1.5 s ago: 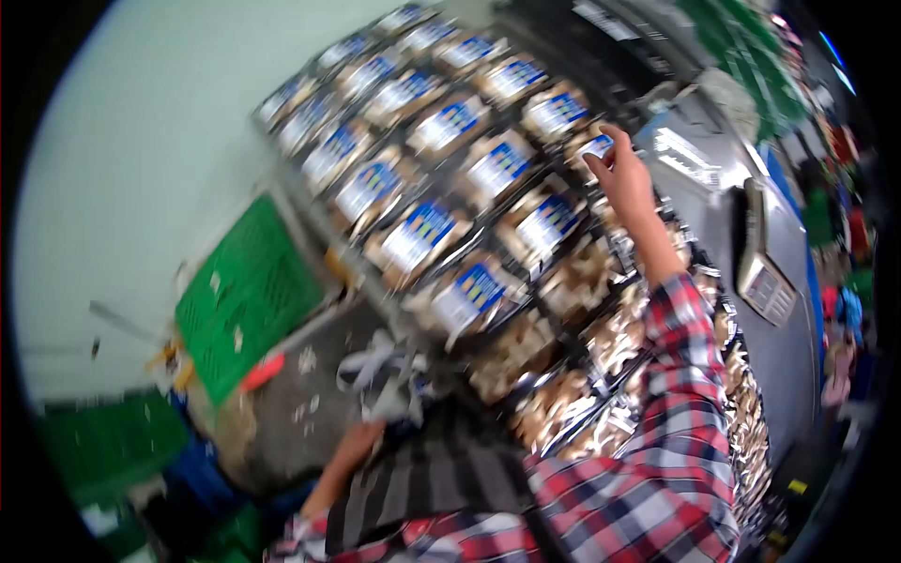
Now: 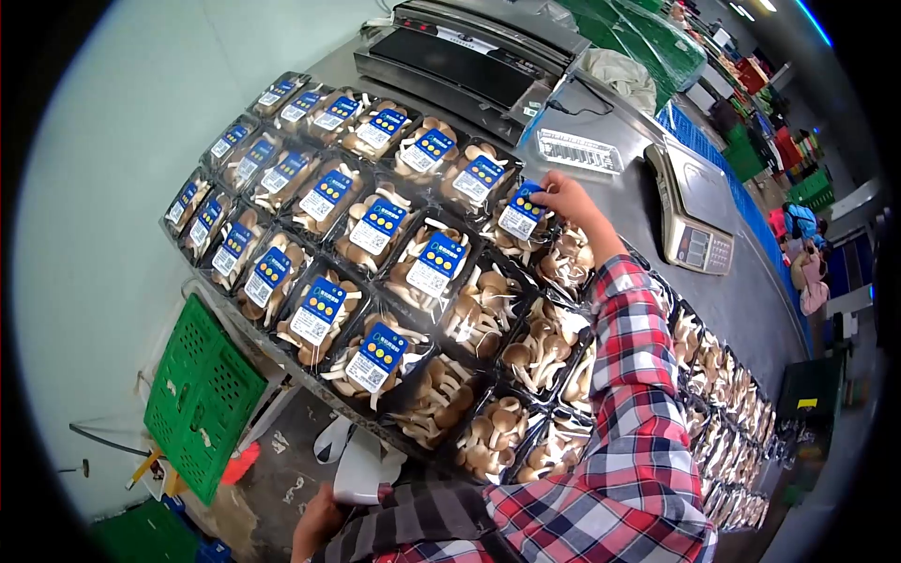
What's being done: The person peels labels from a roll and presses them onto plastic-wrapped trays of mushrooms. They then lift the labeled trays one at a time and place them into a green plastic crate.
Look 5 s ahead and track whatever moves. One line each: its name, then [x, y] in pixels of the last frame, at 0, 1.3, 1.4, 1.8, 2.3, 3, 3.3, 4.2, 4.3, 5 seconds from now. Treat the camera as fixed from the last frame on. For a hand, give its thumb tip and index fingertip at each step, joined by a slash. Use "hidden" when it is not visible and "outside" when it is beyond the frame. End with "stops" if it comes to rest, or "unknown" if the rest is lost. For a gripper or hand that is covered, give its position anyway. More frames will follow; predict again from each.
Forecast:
roll of labels with white backing strip: [358, 476] [357, 495] [355, 503] [361, 504] [360, 501] [383, 529] [374, 546] [404, 541] [400, 526] [387, 492]
blue and white label: hidden hidden hidden hidden [363, 537] [435, 398] stops
blue and white label: hidden hidden hidden hidden hidden hidden [385, 534] [498, 426] [496, 440] [500, 440]
left hand: [364, 502]/[376, 492] [339, 502]/[352, 509] [349, 515]/[368, 514] [342, 503]/[356, 512] [331, 494]/[344, 492] [385, 544]/[391, 542] [368, 526]/[380, 534] [405, 562]/[415, 551] [398, 544]/[405, 538] [350, 501]/[370, 495]
right hand: [534, 197]/[543, 193] [510, 289]/[516, 282] [495, 295]/[505, 278] [389, 488]/[377, 461] [389, 557]/[374, 557] [435, 441]/[439, 418] [404, 559]/[398, 555] [509, 428]/[533, 400] [497, 453]/[512, 426] [506, 511]/[506, 512]

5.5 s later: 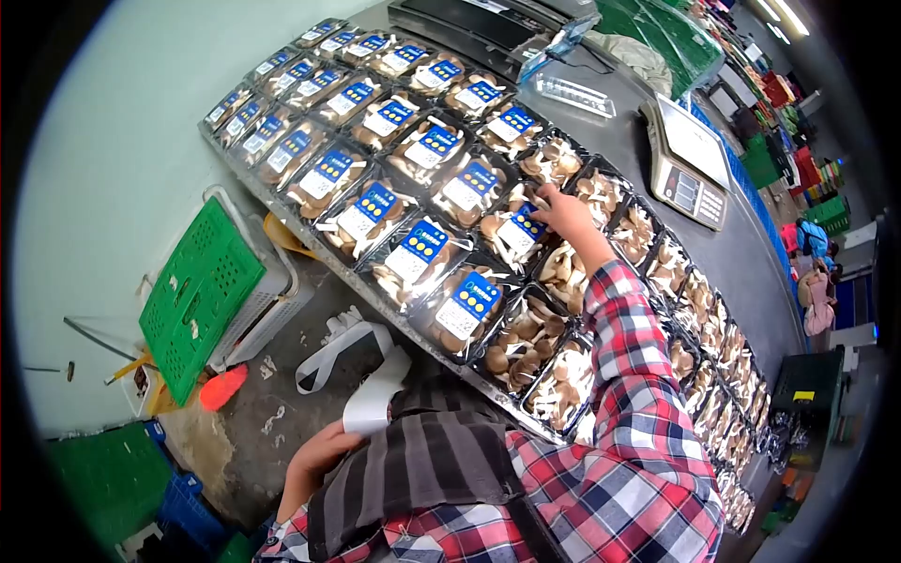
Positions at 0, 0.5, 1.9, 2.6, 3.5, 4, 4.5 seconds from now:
roll of labels with white backing strip: [367, 410] [355, 391] [383, 385] [365, 363] [394, 408] [380, 442] [428, 444]
blue and white label: hidden hidden hidden [403, 357] [600, 194] stops
left hand: [359, 431]/[373, 422] [358, 392]/[361, 380] [371, 397]/[375, 409] [332, 358]/[349, 356] [379, 413]/[387, 422] [367, 428]/[375, 439] [411, 438]/[430, 451]
right hand: [535, 216]/[546, 198] [372, 412]/[366, 393] [547, 164]/[558, 145] [447, 349]/[435, 339] [542, 247]/[547, 226] [407, 473]/[400, 471] [621, 253]/[629, 247]

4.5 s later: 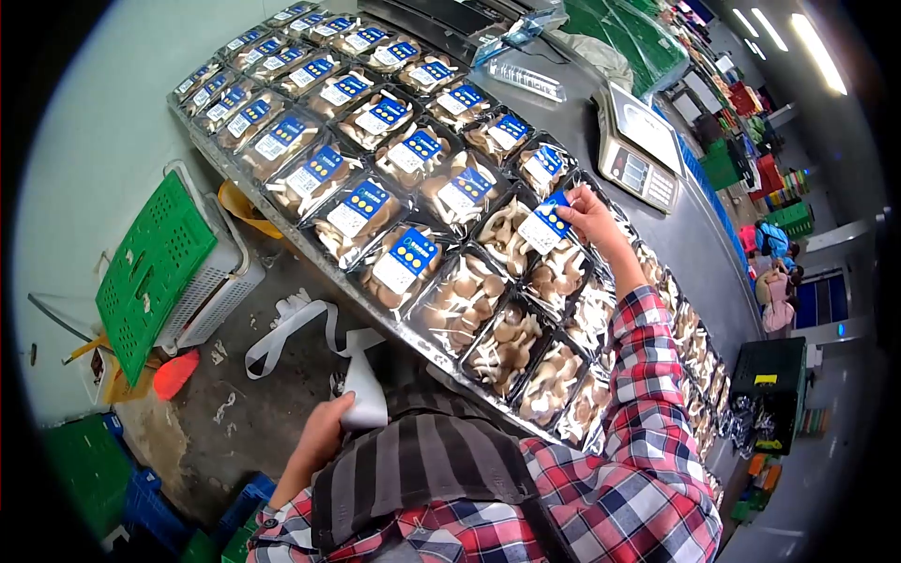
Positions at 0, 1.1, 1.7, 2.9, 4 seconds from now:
roll of labels with white backing strip: [363, 401] [350, 387] [365, 411] [396, 422] [401, 393]
blue and white label: [548, 221] [523, 225] stops
blue and white label: hidden [415, 371] [467, 298] stops
left hand: [346, 394]/[366, 410] [312, 370]/[326, 367] [362, 432]/[370, 428] [392, 449]/[403, 437] [391, 372]/[399, 391]
right hand: [560, 210]/[568, 205] [452, 367]/[449, 361] [468, 316]/[475, 285] [521, 344]/[544, 318] [427, 410]/[422, 391]

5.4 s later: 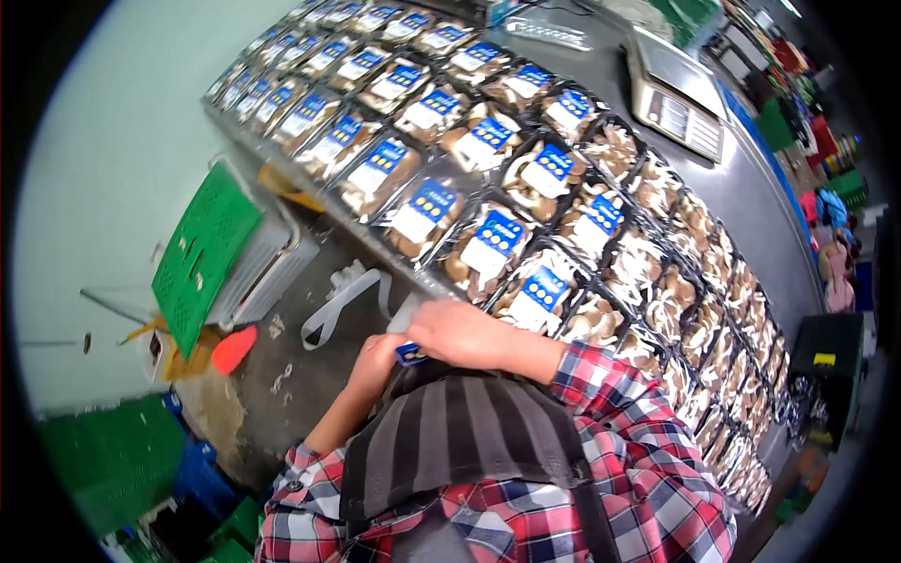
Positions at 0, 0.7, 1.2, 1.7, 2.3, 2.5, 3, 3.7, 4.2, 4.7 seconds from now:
roll of labels with white backing strip: [405, 342] [439, 353] [476, 368] [444, 415] [484, 391] [499, 401] [485, 402] [499, 405] [472, 397] [485, 415]
blue and white label: [411, 353] [629, 151] [615, 148] stops
blue and white label: hidden hidden hidden [447, 416] [681, 193] [664, 183] stops
blue and white label: hidden hidden hidden hidden hidden hidden hidden [497, 408] [598, 333] [634, 265]
left hand: [404, 343]/[412, 345] [422, 347]/[431, 353] [464, 391]/[472, 390] [434, 397]/[439, 410] [464, 389]/[473, 395] [494, 405]/[501, 406] [473, 404]/[479, 412] [484, 388]/[491, 403] [442, 374]/[458, 368] [490, 440]/[493, 433]
right hand: [429, 348]/[422, 337] [645, 133]/[651, 136] [620, 150]/[637, 135] [468, 417]/[461, 411] [694, 182]/[695, 178] [672, 175]/[678, 169] [608, 284]/[610, 261] [521, 414]/[517, 404] [631, 325]/[627, 315] [643, 260]/[658, 239]

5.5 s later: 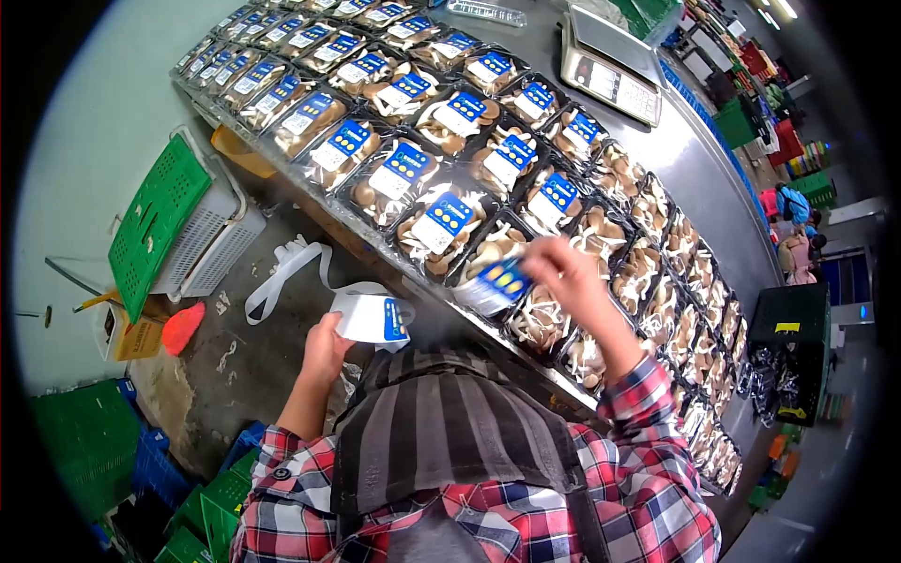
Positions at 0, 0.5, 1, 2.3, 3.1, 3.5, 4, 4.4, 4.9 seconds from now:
roll of labels with white backing strip: [367, 318] [376, 362] [395, 364] [395, 396] [453, 411] [475, 407] [483, 408] [497, 422] [466, 410]
blue and white label: [494, 286] [503, 266] stops
blue and white label: hidden hidden hidden [482, 387] [556, 309] stops
blue and white label: hidden hidden hidden hidden [452, 414] [470, 413] [564, 310] [617, 239] [603, 244]
left hand: [339, 313]/[355, 312] [377, 388]/[390, 390] [398, 371]/[402, 385] [370, 372]/[386, 373] [443, 405]/[452, 409] [466, 398]/[465, 405] [451, 383]/[461, 382] [492, 429]/[502, 420] [451, 407]/[460, 415]
right hand: [522, 271]/[524, 266] [517, 255]/[536, 230] [428, 395]/[421, 388] [521, 376]/[518, 374] [539, 376]/[541, 354] [516, 433]/[514, 429] [534, 426]/[531, 425] [634, 233]/[638, 230] [560, 335]/[556, 318]

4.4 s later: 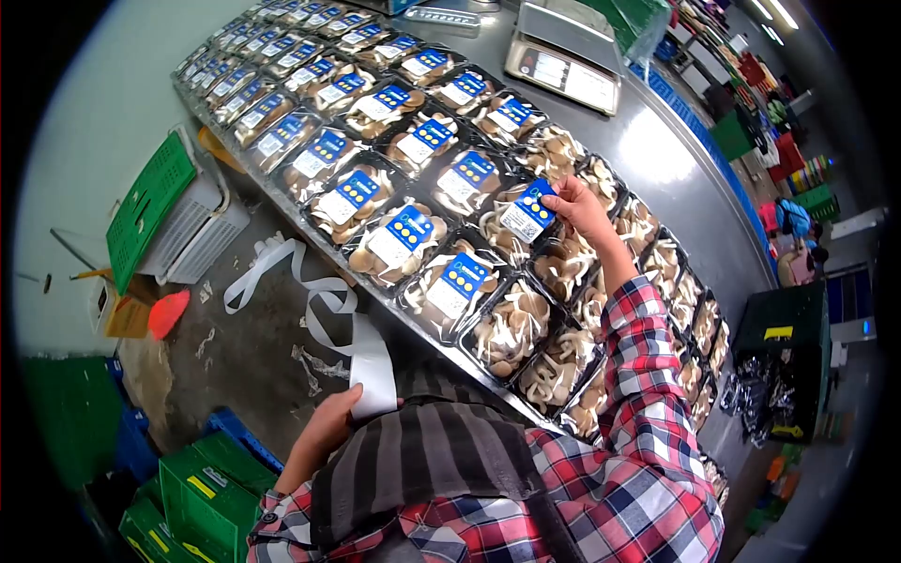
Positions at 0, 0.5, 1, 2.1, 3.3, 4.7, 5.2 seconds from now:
roll of labels with white backing strip: [372, 390] [357, 380] [339, 341] [361, 364] [401, 379] [389, 403] [430, 423]
blue and white label: hidden [364, 391] [386, 332] [559, 151] stops
blue and white label: hidden hidden hidden [370, 370] [606, 184] [605, 196] [605, 196]
blue and white label: hidden hidden hidden hidden hidden [389, 420] [577, 257]
left hand: [360, 393]/[382, 391] [339, 373]/[353, 386] [312, 342]/[326, 340] [347, 363]/[364, 374] [399, 399]/[402, 402] [378, 395]/[383, 403] [415, 438]/[426, 436]
right hand: [545, 201]/[553, 198] [431, 297]/[428, 279] [426, 325]/[420, 321] [386, 363]/[373, 346] [615, 178]/[619, 175] [419, 431]/[414, 427] [592, 248]/[600, 242]

